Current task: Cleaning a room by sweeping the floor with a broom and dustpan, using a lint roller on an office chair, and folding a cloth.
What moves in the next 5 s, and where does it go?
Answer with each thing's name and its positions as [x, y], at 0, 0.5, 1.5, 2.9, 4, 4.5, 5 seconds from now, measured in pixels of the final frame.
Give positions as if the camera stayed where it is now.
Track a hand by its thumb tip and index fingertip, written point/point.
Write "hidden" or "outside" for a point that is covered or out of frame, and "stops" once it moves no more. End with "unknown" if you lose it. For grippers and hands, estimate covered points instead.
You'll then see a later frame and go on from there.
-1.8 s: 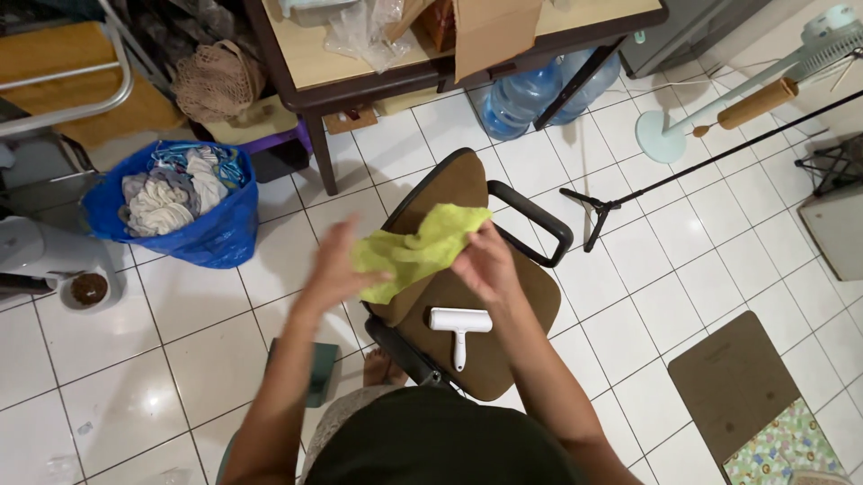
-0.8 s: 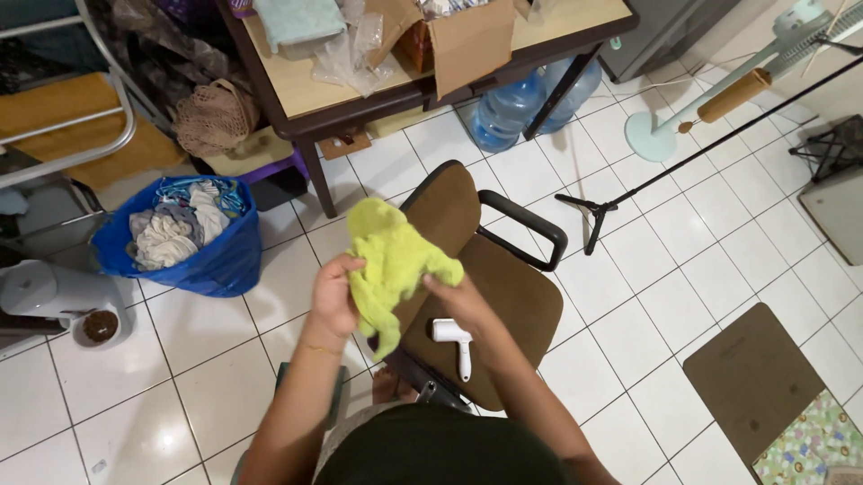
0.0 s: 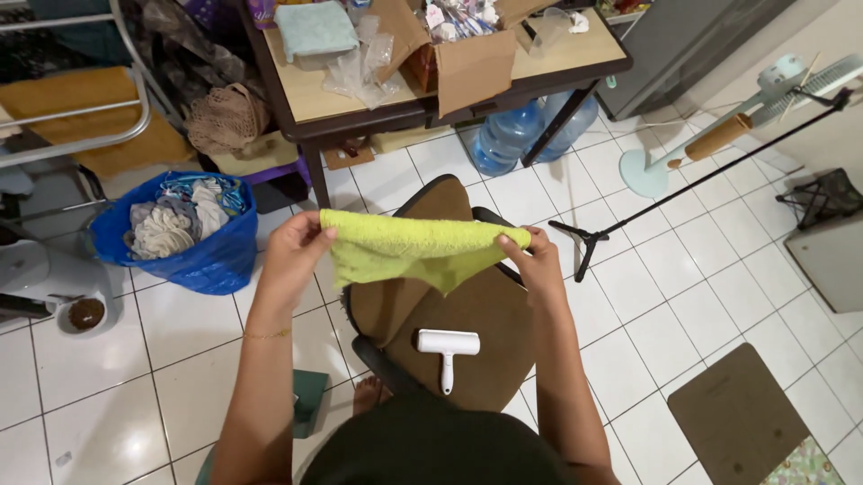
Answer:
yellow-green cloth: [421, 248] [433, 249] [402, 247] [355, 205] [331, 156] [322, 95] [317, 98]
left hand: [339, 230]/[337, 220] [328, 215]/[326, 193] [400, 258]/[395, 232] [334, 235]/[326, 204] [324, 168]/[317, 156] [312, 125]/[296, 118] [338, 220]/[337, 218]
right hand: [497, 239]/[504, 245] [526, 231]/[523, 232] [423, 224]/[416, 210] [377, 221]/[383, 214] [358, 171]/[364, 160] [342, 136]/[347, 117] [365, 219]/[366, 224]

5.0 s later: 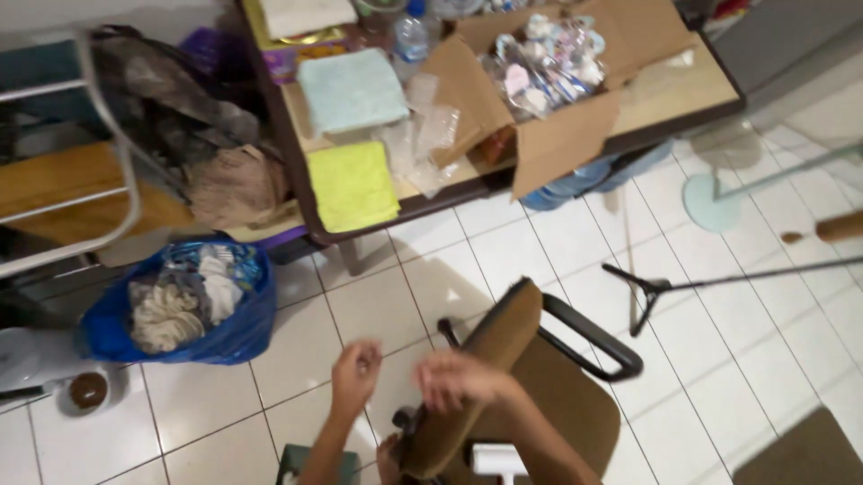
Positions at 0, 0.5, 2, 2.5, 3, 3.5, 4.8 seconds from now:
white lint roller: [500, 462] [503, 462] [498, 445] [540, 352] [542, 473] [515, 371] outside
brown office chair: [519, 391] [519, 391] [484, 387] [485, 387] [482, 383] [476, 371] [479, 378]
left hand: [379, 351]/[378, 347] outside outside outside outside outside outside
right hand: [424, 386]/[425, 389] outside [499, 478]/[507, 471] [538, 375]/[543, 369] outside [513, 393]/[519, 391] outside

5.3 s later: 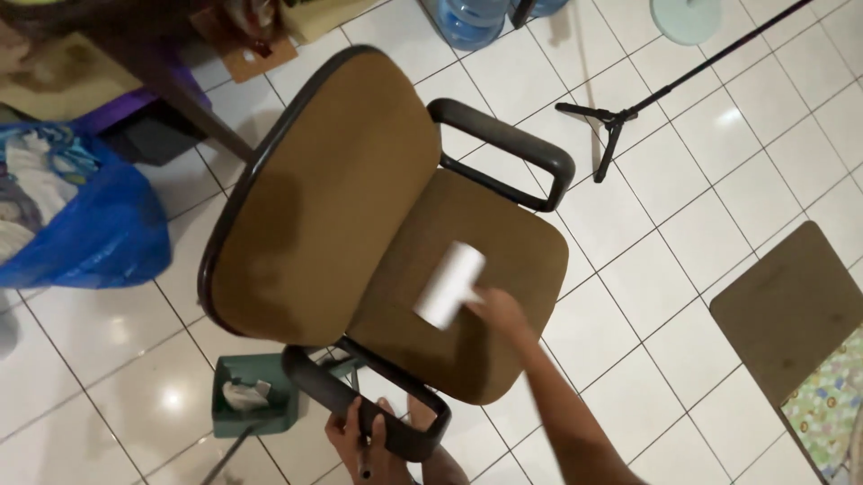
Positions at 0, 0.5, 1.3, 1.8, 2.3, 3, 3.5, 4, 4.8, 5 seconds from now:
white lint roller: [452, 287] [462, 190] [483, 273] [339, 324] [337, 386] [415, 417] [496, 436] [585, 460] [473, 252] [312, 192]
brown office chair: [391, 242] [390, 240] [396, 234] [404, 234] [410, 244] [413, 264] [439, 300] [549, 310] [663, 338] [663, 338]
green broom with a metal handle: [351, 391] [360, 377] [348, 382] [338, 398] [301, 451] outside outside outside [252, 460] [219, 468]
left hand: [380, 402]/[357, 399] [375, 412]/[342, 410] [364, 401]/[345, 381] [369, 402]/[353, 378] [280, 459]/[303, 453] outside outside outside [228, 423]/[244, 451] [200, 428]/[187, 479]
right hand: [465, 301]/[470, 290] [466, 199]/[474, 199] [489, 298]/[483, 307] [362, 333]/[367, 353] [360, 406]/[373, 390] [433, 437]/[456, 408] [508, 467]/[523, 432] [575, 483]/[594, 470] [458, 283]/[490, 278] [333, 230]/[368, 224]

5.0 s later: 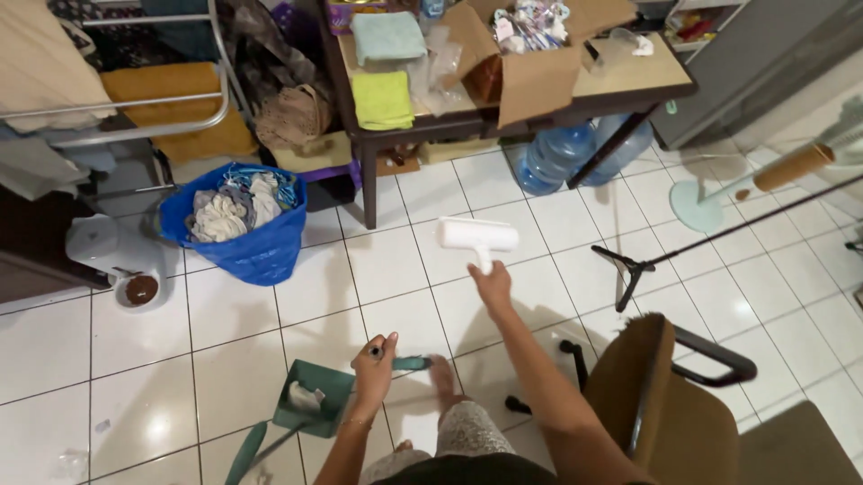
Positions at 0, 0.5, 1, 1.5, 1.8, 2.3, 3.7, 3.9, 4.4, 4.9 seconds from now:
white lint roller: [479, 238] [394, 106] [382, 85] [384, 82] [384, 82] [384, 82] hidden hidden hidden hidden
green broom with a metal handle: [395, 361] [393, 287] [393, 236] [430, 238] [466, 271] [526, 277] [624, 280] [616, 290] [525, 305] [586, 306]
left hand: [393, 336]/[378, 361] [394, 279]/[393, 294] [395, 242]/[389, 260] [448, 269]/[445, 265] [491, 325]/[500, 316] [539, 338]/[551, 330] [565, 301]/[565, 308] [540, 317]/[539, 322] [544, 296]/[544, 298] [558, 284]/[556, 285]
right hand: [470, 264]/[484, 268] [391, 137]/[401, 140] [379, 119]/[389, 113] [471, 237]/[458, 282] [501, 307]/[489, 320] [535, 341]/[541, 352] [623, 311]/[624, 315] [621, 329]/[615, 320] [538, 345]/[534, 358] [580, 357]/[583, 358]

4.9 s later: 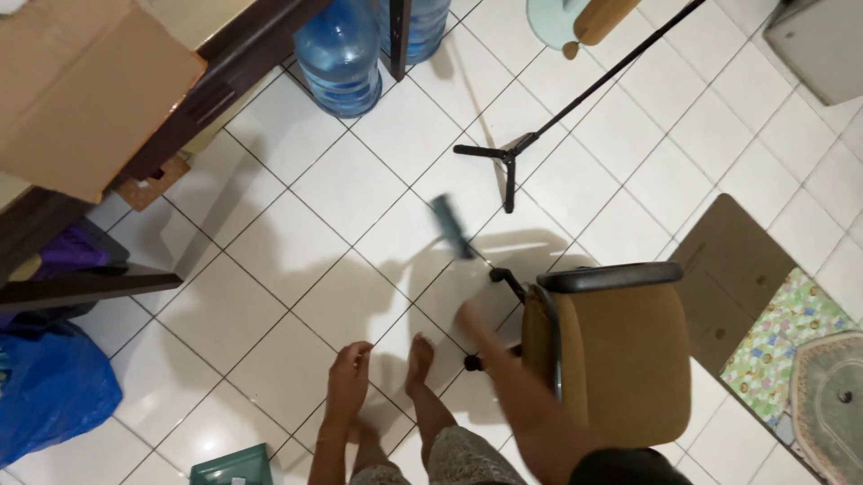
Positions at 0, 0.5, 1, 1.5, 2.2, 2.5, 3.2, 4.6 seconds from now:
green broom with a metal handle: [461, 263] [417, 292] [409, 262] [442, 202] [554, 172] [593, 171] [729, 126] [841, 178]
black tripod stand with a hanging bamboo chime: [607, 77] [607, 77] [607, 77] [607, 77] [600, 104] [662, 96] [830, 62] outside
left hand: [367, 353]/[372, 345] [354, 328]/[361, 321] [356, 251]/[363, 250] [573, 124]/[578, 110] [667, 68]/[674, 69] [750, 40]/[742, 51] outside outside
right hand: [471, 332]/[476, 328] [458, 342]/[451, 336] [428, 307]/[427, 311] [482, 264]/[487, 277] [576, 223]/[563, 233] [615, 202]/[612, 211] [763, 163]/[756, 171] outside

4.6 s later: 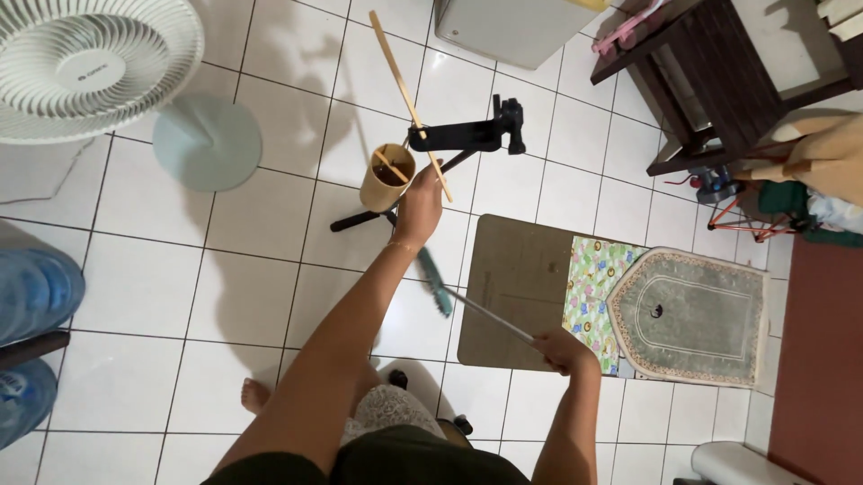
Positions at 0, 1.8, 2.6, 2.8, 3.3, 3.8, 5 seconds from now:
green broom with a metal handle: [483, 313] [218, 324] [139, 426] [125, 369] outside [142, 418] outside
black tripod stand with a hanging bamboo chime: [434, 175] [288, 312] [288, 312] [288, 312] [288, 312] [288, 312] hidden
left hand: [442, 178]/[440, 163] outside outside outside outside outside outside
right hand: [536, 342]/[533, 344] [288, 344]/[291, 336] [203, 408]/[203, 401] [196, 368]/[200, 358] outside [194, 421]/[195, 408] outside

